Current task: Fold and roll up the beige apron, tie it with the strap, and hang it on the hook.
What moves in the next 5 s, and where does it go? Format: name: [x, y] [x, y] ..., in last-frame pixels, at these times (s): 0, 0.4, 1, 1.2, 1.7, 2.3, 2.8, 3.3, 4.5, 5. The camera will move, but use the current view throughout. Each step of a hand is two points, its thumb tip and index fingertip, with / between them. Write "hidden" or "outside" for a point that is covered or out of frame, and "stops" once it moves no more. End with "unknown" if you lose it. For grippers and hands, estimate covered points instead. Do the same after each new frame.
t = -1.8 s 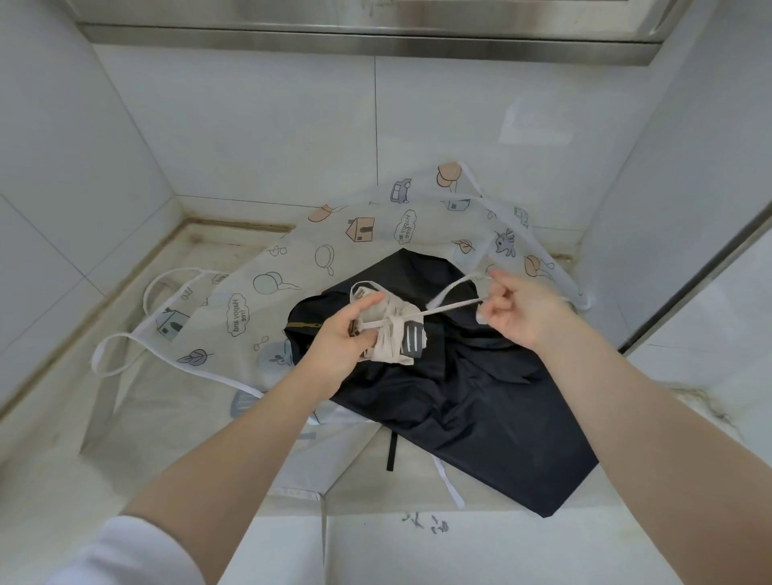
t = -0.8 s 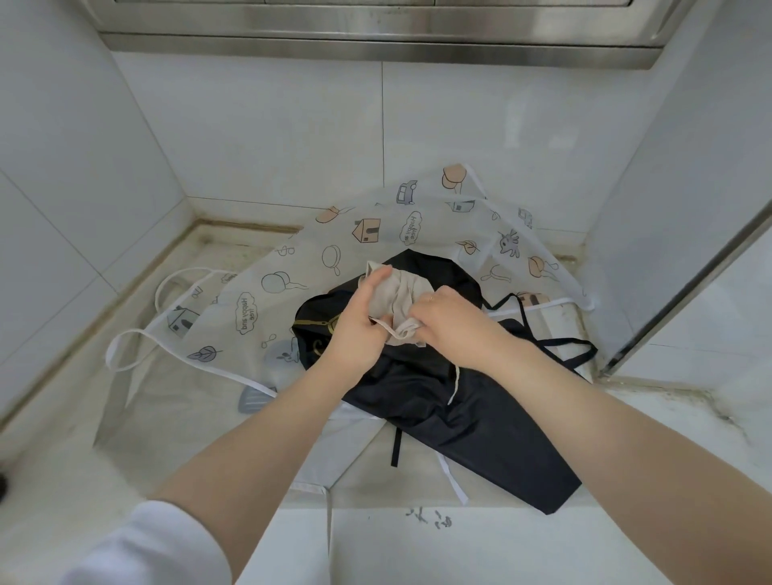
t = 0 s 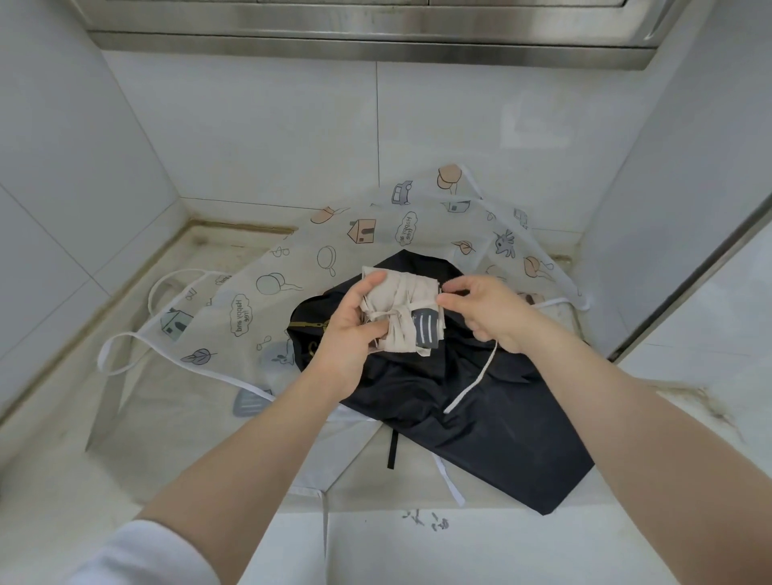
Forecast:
beige apron: [403, 311] [405, 300] [399, 399] [411, 417] [416, 405] [419, 409] [420, 403] [415, 407] [422, 357] [428, 363]
left hand: [389, 324]/[389, 274] [361, 271]/[393, 269] [386, 370]/[388, 344] [401, 386]/[417, 389] [418, 366]/[417, 390] [401, 383]/[416, 398] [414, 376]/[422, 382] [412, 363]/[400, 369] [406, 318]/[415, 332] [424, 317]/[441, 329]
right hand: [438, 298]/[441, 295] [441, 282]/[442, 294] [434, 380]/[406, 375] [423, 387]/[422, 395] [407, 324]/[396, 325] [448, 343]/[445, 348] [419, 374]/[411, 365] [424, 376]/[424, 390] [468, 306]/[460, 298] [469, 293]/[459, 293]

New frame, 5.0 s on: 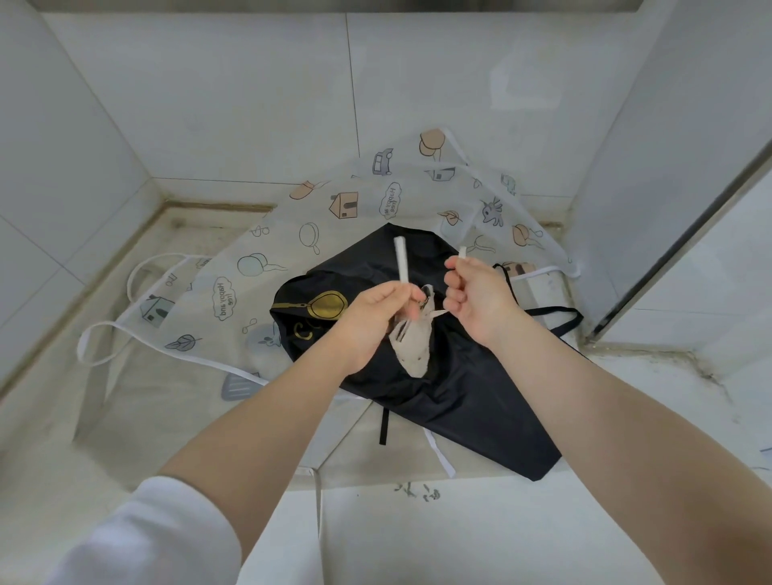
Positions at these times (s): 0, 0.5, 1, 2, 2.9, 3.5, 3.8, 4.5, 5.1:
beige apron: [414, 338] [411, 360] [406, 355] [390, 352] [405, 317] [394, 291] [406, 306] [370, 319] [430, 333]
left hand: [407, 291]/[425, 303] [401, 314]/[421, 322] [391, 298]/[396, 327] [388, 308]/[382, 298] [378, 295]/[374, 310] [353, 250]/[351, 274] [364, 270]/[343, 280] [374, 241]/[375, 261] [424, 243]/[452, 239]
right hand: [454, 265]/[443, 265] [394, 269]/[387, 278] [394, 313]/[381, 290] [394, 313]/[395, 324] [449, 285]/[447, 269] [441, 267]/[440, 247] [449, 257]/[455, 249] [414, 242]/[431, 221] [477, 261]/[471, 277]

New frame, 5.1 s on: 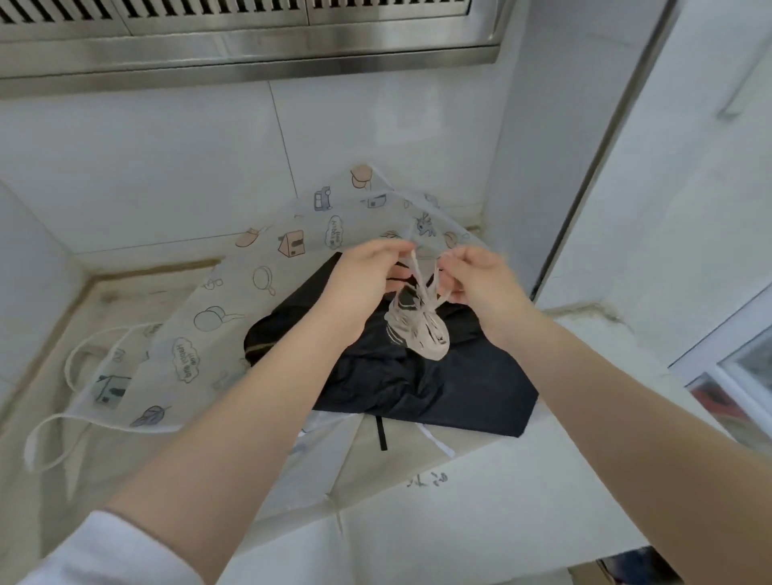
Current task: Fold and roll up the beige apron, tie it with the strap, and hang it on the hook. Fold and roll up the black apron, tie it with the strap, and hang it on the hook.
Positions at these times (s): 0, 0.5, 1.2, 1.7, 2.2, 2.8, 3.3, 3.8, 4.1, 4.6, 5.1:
beige apron: [417, 324] [660, 303] outside outside outside hidden hidden hidden hidden hidden hidden
black apron: [398, 368] [398, 368] [398, 368] [398, 368] [398, 368] [398, 368] [388, 339] [374, 328] [351, 331] [349, 324] [301, 347]
left hand: [393, 254]/[415, 247] [641, 307]/[632, 253] outside outside outside [431, 290]/[432, 288] [335, 364]/[322, 304] [333, 308]/[341, 298] [302, 255]/[311, 255] [243, 164]/[259, 164] [295, 227]/[325, 235]
right hand: [437, 261]/[436, 274] [672, 213]/[667, 225] outside outside outside [500, 275]/[502, 287] [419, 340]/[416, 336] [375, 317]/[368, 317] [355, 264]/[341, 271] [361, 302]/[359, 295] [349, 240]/[315, 217]

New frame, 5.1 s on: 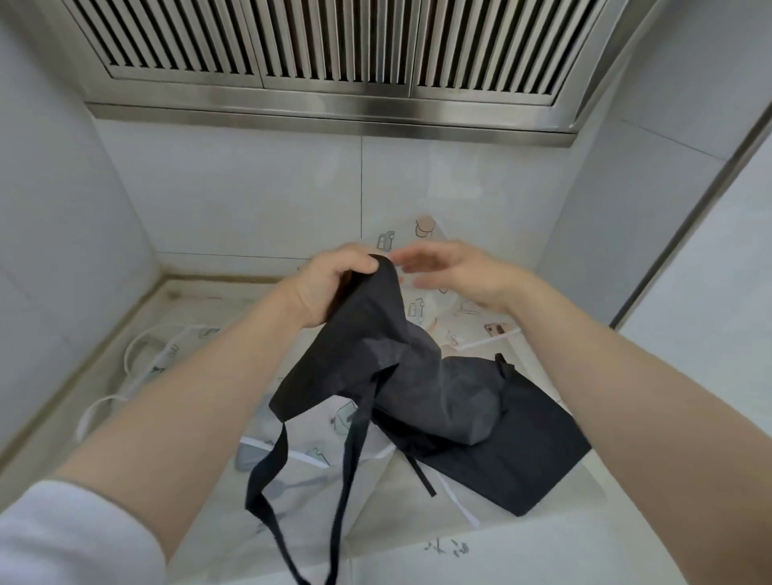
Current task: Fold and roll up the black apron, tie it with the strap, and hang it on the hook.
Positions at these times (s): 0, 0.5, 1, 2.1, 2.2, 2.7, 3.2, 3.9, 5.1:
black apron: [416, 392] [424, 391] [422, 407] [408, 382] [418, 351] [424, 299] [406, 343] [401, 402] [366, 458]
left hand: [379, 271]/[402, 282] [388, 288]/[381, 283] [296, 303]/[262, 318] [365, 282]/[369, 287] [359, 261]/[369, 263] [385, 305]/[389, 299] [385, 406]/[376, 421] [372, 368]/[372, 372] [344, 437]/[348, 447]
right hand: [414, 288]/[389, 262] [416, 302]/[418, 300] [498, 282]/[495, 275] [503, 267]/[492, 272] [494, 262]/[480, 263] [442, 296]/[438, 288] [474, 450]/[451, 406] [466, 393]/[485, 395] [358, 500]/[398, 469]

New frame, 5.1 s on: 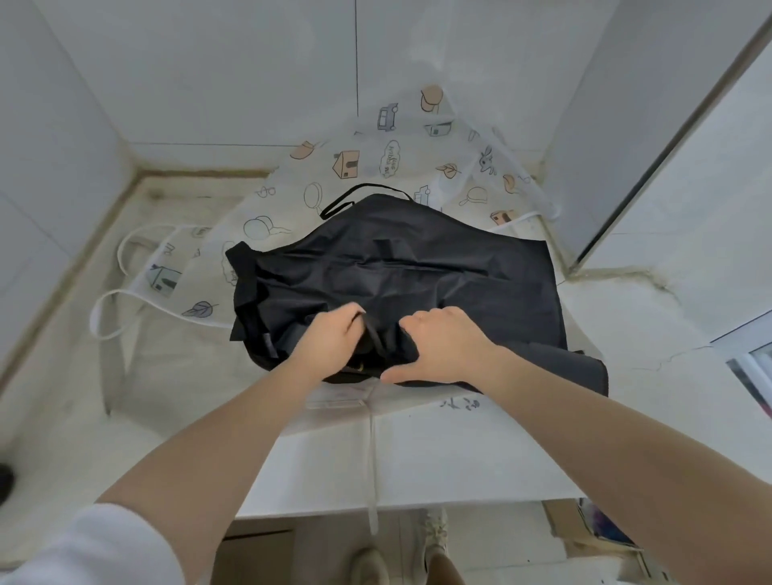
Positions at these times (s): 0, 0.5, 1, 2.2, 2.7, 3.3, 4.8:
black apron: [404, 296] [396, 305] [391, 301] [406, 318] [415, 299] [420, 308] [410, 305]
left hand: [360, 315]/[364, 325] [323, 333]/[317, 346] [441, 371]/[432, 362] [470, 419]/[446, 345] [458, 367]/[456, 317] [469, 388]/[499, 352] [244, 334]/[200, 340]
right hand: [381, 365]/[415, 339] [492, 349]/[489, 363] [473, 373]/[484, 371] [548, 354]/[547, 364] [561, 323]/[557, 316] [601, 357]/[588, 352] [366, 352]/[365, 342]

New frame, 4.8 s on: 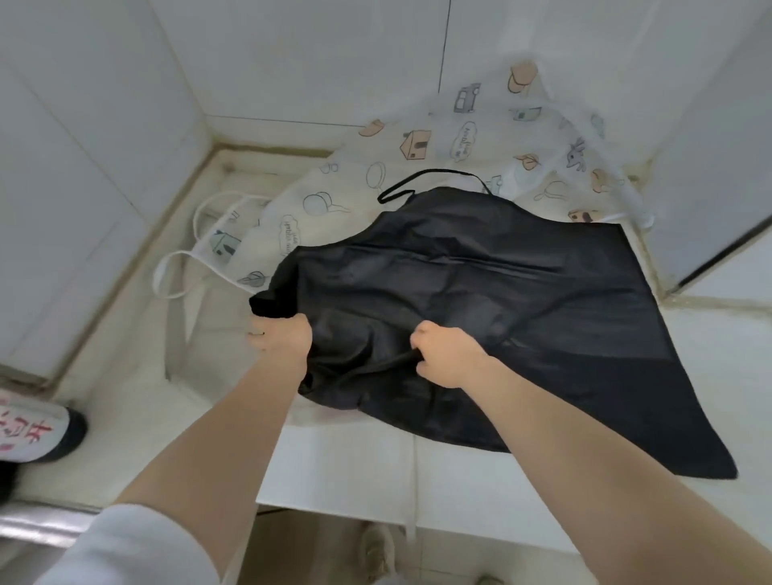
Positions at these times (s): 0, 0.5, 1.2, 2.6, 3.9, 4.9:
black apron: [470, 314] [486, 298] [466, 294] [456, 339] [394, 322] [406, 327]
left hand: [296, 321]/[255, 320] [323, 258]/[339, 260] [430, 323]/[419, 323] [407, 221]/[417, 245] [510, 320]/[506, 268] [504, 318]/[503, 278]
right hand: [416, 358]/[416, 346] [441, 331]/[441, 339] [413, 339]/[416, 333] [507, 291]/[502, 290] [605, 276]/[571, 266] [596, 275]/[577, 264]

